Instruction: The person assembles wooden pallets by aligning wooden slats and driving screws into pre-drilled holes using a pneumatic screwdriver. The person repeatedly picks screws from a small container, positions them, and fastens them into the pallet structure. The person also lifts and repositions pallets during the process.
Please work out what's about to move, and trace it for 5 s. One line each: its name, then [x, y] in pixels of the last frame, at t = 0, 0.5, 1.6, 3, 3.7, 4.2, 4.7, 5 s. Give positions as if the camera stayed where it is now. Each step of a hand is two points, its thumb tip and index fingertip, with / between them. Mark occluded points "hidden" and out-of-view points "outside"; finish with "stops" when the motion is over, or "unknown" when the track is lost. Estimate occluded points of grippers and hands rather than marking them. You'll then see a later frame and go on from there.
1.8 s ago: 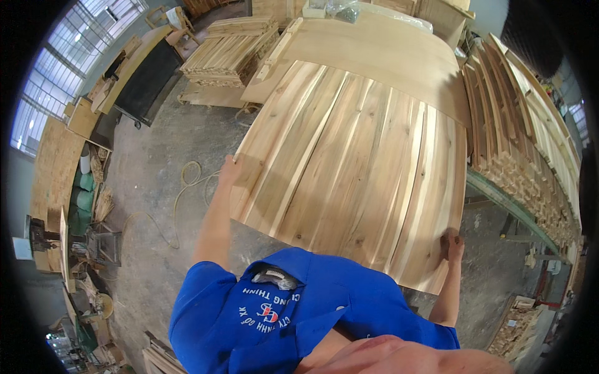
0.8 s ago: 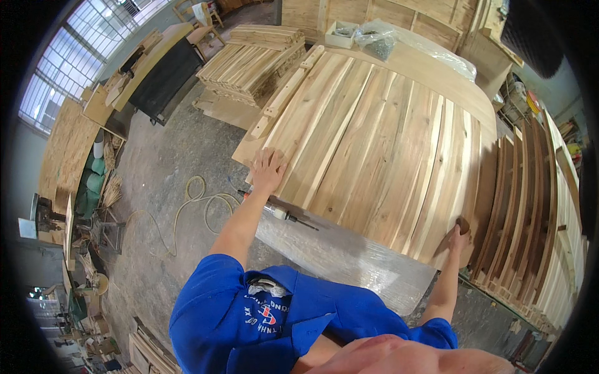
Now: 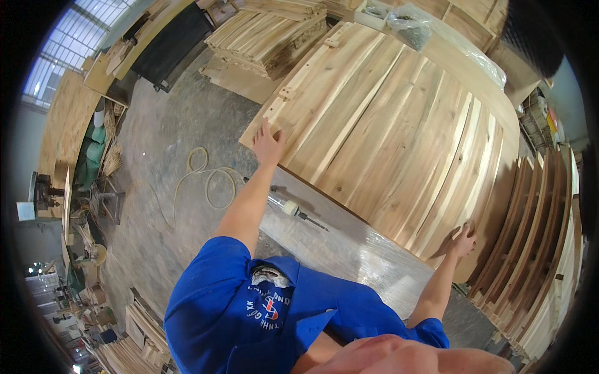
large wooden plank panel: [393, 137] [406, 125] stops
wooden slat with drilled holes: hidden [156, 116] [159, 25] [222, 0] hidden hidden hidden outside
wooden slat with drilled holes: hidden [157, 109] [160, 22] outside hidden hidden hidden outside
left hand: [282, 131]/[266, 116] [207, 203]/[199, 193] [167, 145]/[169, 144] [296, 18]/[293, 22] [300, 17]/[300, 24] [294, 3]/[299, 8] outside outside
right hand: [468, 224]/[477, 230] [336, 142]/[348, 130] [296, 135]/[302, 118] [354, 26]/[366, 36] [356, 29]/[368, 42] [355, 31]/[364, 38] [353, 32]/[359, 33] [352, 28]/[358, 30]

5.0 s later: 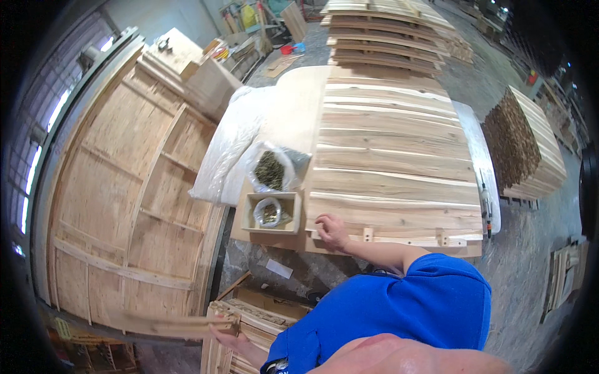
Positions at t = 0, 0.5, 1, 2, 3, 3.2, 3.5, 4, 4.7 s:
wooden slat with drilled holes: [173, 328] [348, 155] [385, 151] [361, 153] [361, 154] [369, 154] stops
wooden slat with drilled holes: [173, 321] [361, 153] [407, 153] [438, 160] stops
left hand: [211, 326]/[217, 318] [369, 228]/[374, 226] [393, 207]/[394, 204] [364, 210]/[360, 192] [365, 210]/[361, 190] [366, 210]/[363, 190] [367, 210]/[365, 189] stops
right hand: [319, 230]/[318, 224] [375, 202]/[358, 214] [414, 184]/[410, 189] [439, 207]/[445, 195] stops

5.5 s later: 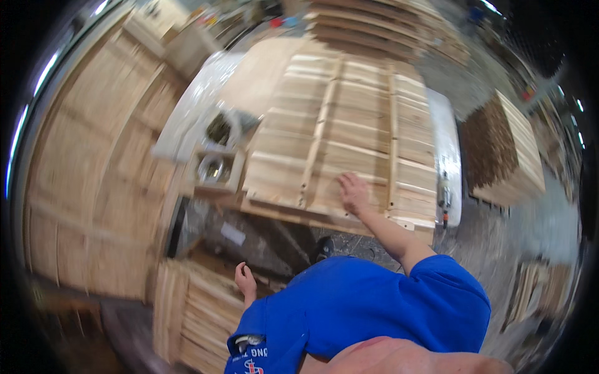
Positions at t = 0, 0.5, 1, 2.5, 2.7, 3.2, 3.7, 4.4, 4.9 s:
pneumatic screwdriver with air hose: [446, 196] [446, 196] [446, 196] [446, 196] [446, 196] [453, 195] [464, 182] [386, 166] [380, 171]
left hand: [246, 263]/[244, 259] [282, 320]/[284, 320] [277, 318]/[276, 316] [280, 246]/[275, 241] [279, 234]/[275, 233] [233, 207]/[234, 209] [211, 141]/[209, 137] [228, 132]/[224, 115] [227, 132]/[228, 116]
right hand: [342, 189]/[340, 177] [346, 184]/[344, 174] [347, 184]/[345, 174] [451, 225]/[445, 222] [448, 238]/[440, 233] [473, 233]/[468, 228] [537, 195]/[520, 199] [418, 139]/[411, 143] [372, 155]/[376, 157]

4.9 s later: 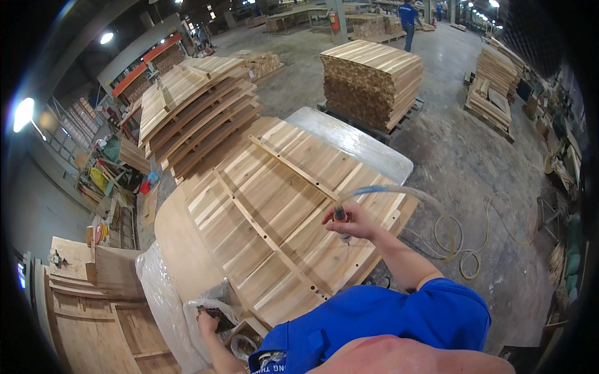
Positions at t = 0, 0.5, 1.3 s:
pneumatic screwdriver with air hose: [342, 224] [347, 220] [357, 226]
left hand: [219, 316]/[204, 306] [219, 319]/[205, 310] [215, 325]/[209, 319]
right hand: [328, 227]/[331, 223] [343, 224]/[337, 206] [345, 245]/[337, 228]

